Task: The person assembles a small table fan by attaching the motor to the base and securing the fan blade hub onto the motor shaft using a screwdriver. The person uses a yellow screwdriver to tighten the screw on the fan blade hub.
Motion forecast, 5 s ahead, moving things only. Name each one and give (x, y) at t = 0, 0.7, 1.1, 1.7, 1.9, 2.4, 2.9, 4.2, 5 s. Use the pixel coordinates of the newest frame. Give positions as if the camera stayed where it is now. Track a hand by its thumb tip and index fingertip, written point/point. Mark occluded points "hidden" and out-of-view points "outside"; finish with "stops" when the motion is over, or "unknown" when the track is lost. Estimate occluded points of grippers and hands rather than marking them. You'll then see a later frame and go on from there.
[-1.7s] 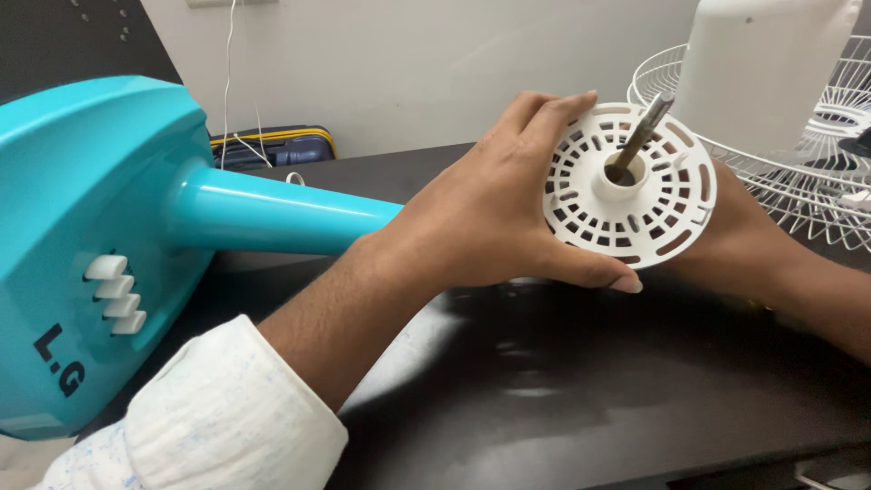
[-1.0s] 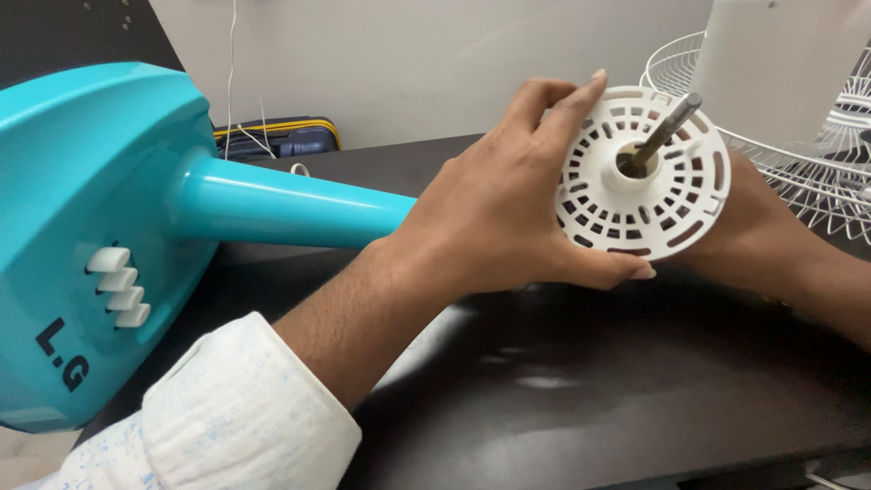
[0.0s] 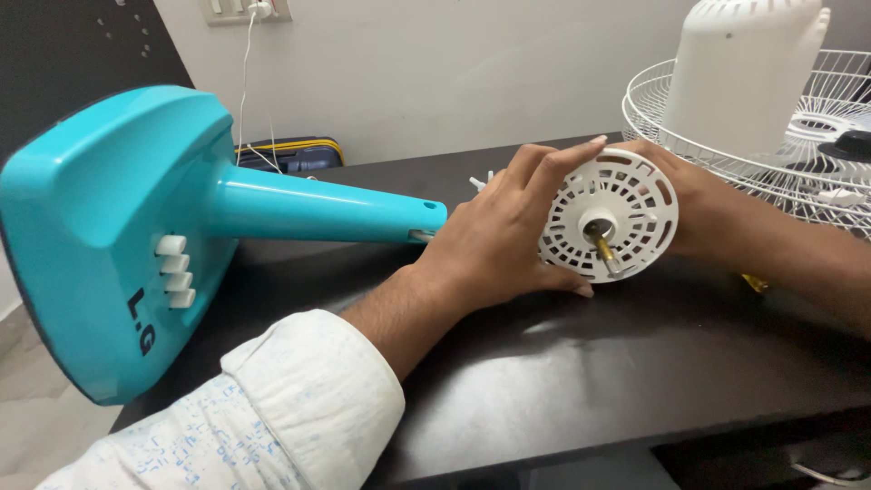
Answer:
fan motor with round white slotted cover: (606, 218) (600, 179) (595, 178) (601, 160) (597, 162) (601, 180) (606, 179) (609, 187) (613, 191)
left hand: (584, 296)/(597, 139) (603, 277)/(553, 105) (596, 163)/(567, 150) (600, 239)/(565, 102) (593, 263)/(571, 95) (599, 284)/(577, 108) (604, 264)/(569, 103) (597, 283)/(575, 109) (599, 286)/(578, 114)
right hand: (607, 257)/(588, 169) (618, 224)/(607, 165) (619, 157)/(605, 160) (616, 222)/(607, 174) (615, 234)/(609, 178) (620, 236)/(616, 162) (622, 240)/(618, 165) (624, 235)/(618, 168) (618, 225)/(622, 173)

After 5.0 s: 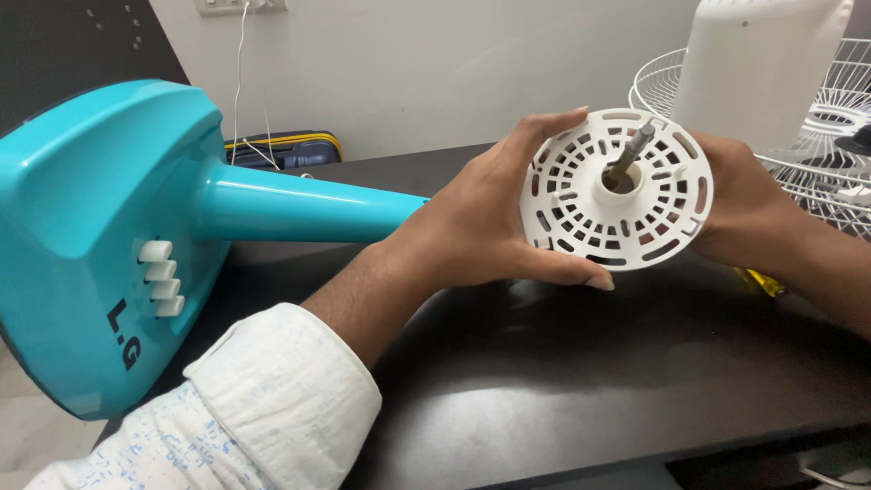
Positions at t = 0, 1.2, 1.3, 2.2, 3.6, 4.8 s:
left hand: (601, 285)/(580, 109) (589, 262)/(571, 103) (585, 258)/(571, 103) (578, 271)/(582, 110) (565, 261)/(586, 115) (571, 262)/(587, 111)
right hand: (622, 222)/(626, 168) (634, 208)/(625, 174) (635, 209)/(626, 176) (633, 213)/(626, 170) (705, 203)/(676, 128) (773, 92)/(759, 75)

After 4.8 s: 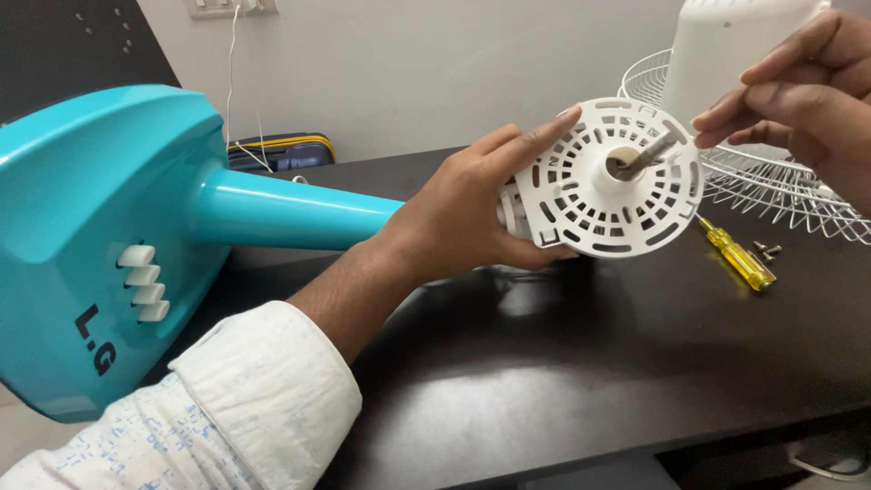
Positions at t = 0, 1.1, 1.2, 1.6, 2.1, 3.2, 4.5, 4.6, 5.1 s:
right hand: (768, 88)/(754, 71) (624, 250)/(613, 147) (633, 244)/(627, 158) (618, 240)/(616, 160) (659, 250)/(635, 142) (690, 60)/(677, 67) (632, 136)/(608, 117) (632, 139)/(609, 116) (638, 143)/(619, 115)

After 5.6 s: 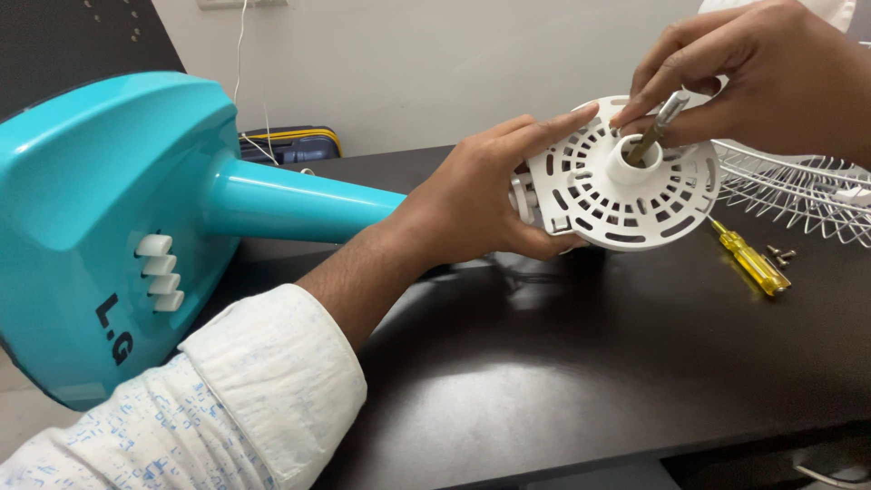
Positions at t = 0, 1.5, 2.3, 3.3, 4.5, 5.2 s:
right hand: (649, 145)/(626, 123) (734, 98)/(759, 93) (734, 133)/(737, 127) (665, 135)/(617, 119) (667, 116)/(637, 110) (661, 123)/(634, 116)

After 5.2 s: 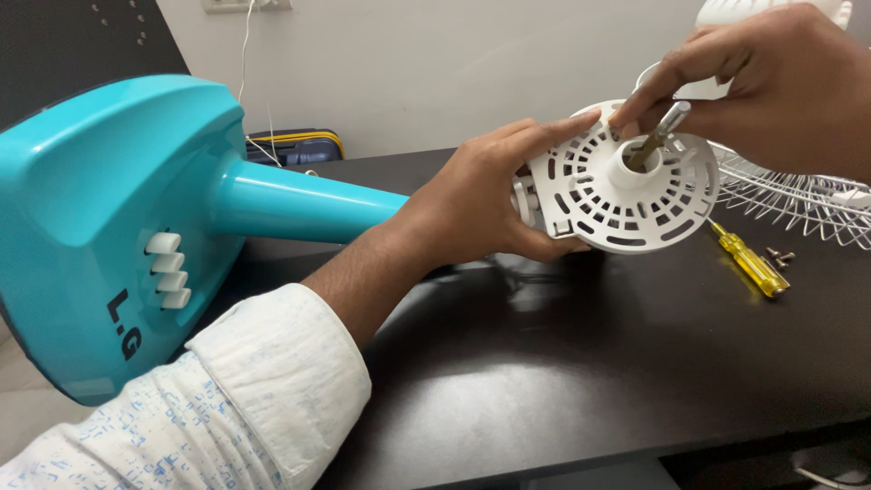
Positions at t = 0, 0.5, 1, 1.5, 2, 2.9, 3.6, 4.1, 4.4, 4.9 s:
yellow screwdriver: (749, 260) (749, 260) (749, 260) (749, 260) (749, 260) (749, 260) (749, 270) (806, 144) (803, 92) (768, 76)
right hand: (662, 125)/(634, 117) (654, 126)/(623, 122) (655, 111)/(646, 86) (655, 132)/(666, 84) (663, 122)/(645, 91) (736, 163)/(750, 141) (732, 277)/(741, 266) (784, 148)/(748, 146) (776, 79)/(761, 72) (763, 67)/(752, 70)

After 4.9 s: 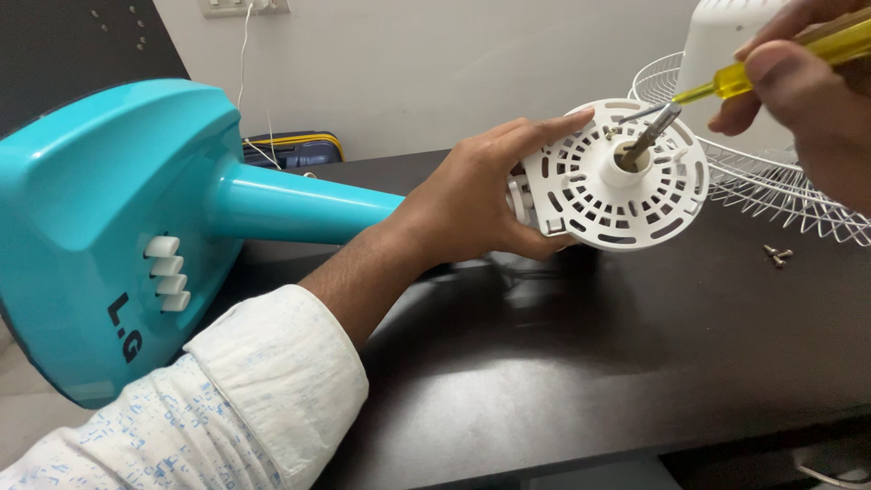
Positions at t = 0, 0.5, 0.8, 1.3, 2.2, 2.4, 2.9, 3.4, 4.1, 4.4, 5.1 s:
yellow screwdriver: (762, 73) (745, 68) (738, 61) (671, 53) hidden hidden (663, 51) (676, 58) (674, 67) hidden (677, 55)
right hand: (760, 63)/(749, 66) (731, 54)/(729, 61) (719, 52)/(723, 64) (670, 43)/(676, 45) (695, 54)/(694, 47) (710, 53)/(705, 47) (716, 50)/(705, 52) (720, 46)/(708, 58) (728, 37)/(712, 60) (728, 38)/(711, 55) (710, 69)/(695, 53)

